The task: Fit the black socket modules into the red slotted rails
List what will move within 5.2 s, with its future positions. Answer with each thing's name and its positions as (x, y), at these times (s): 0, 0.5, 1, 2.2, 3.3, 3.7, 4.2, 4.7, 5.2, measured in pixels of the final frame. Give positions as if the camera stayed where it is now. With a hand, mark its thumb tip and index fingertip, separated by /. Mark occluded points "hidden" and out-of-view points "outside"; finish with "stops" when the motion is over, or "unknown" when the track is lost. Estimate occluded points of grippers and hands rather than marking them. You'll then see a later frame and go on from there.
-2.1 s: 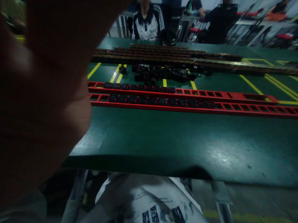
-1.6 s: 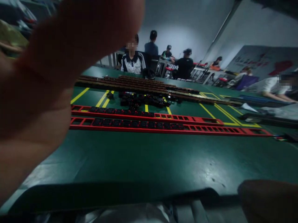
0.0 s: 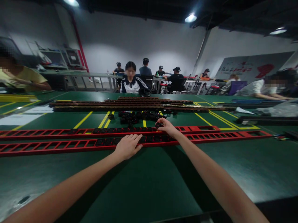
right hand: (158, 129)/(158, 123) (156, 128)/(161, 126) (157, 131)/(158, 128) (157, 131)/(155, 129) (156, 129)/(154, 131) (157, 129)/(154, 129) (156, 130)/(152, 130) (155, 132)/(152, 132) (157, 131)/(152, 129)

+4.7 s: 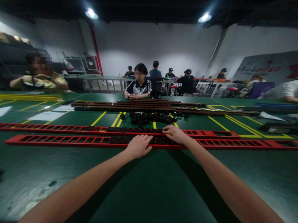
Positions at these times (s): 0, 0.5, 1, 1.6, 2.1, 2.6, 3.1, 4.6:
black socket module: (164, 131) (165, 131) (155, 130) stops
black socket module: hidden hidden hidden hidden hidden hidden (167, 121) (166, 130)
long red slotted rail: (123, 130) (123, 130) (123, 130) (119, 129) (116, 129) (119, 130) stops
right hand: (165, 134)/(161, 134) (167, 133)/(162, 131) (184, 138)/(182, 133) (178, 133)/(177, 129) (174, 135)/(173, 130) (174, 131)/(173, 131) (166, 125)/(166, 120) (166, 132)/(167, 131)

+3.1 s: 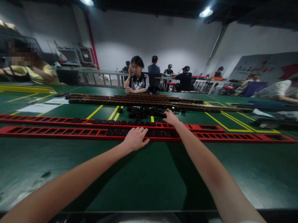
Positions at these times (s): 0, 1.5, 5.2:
black socket module: (165, 115) (164, 123) (164, 123)
left hand: (149, 138)/(147, 130) (148, 139)/(147, 130) (158, 127)/(159, 106)
right hand: (164, 119)/(164, 115) (163, 126)/(164, 124) (163, 125)/(163, 124)

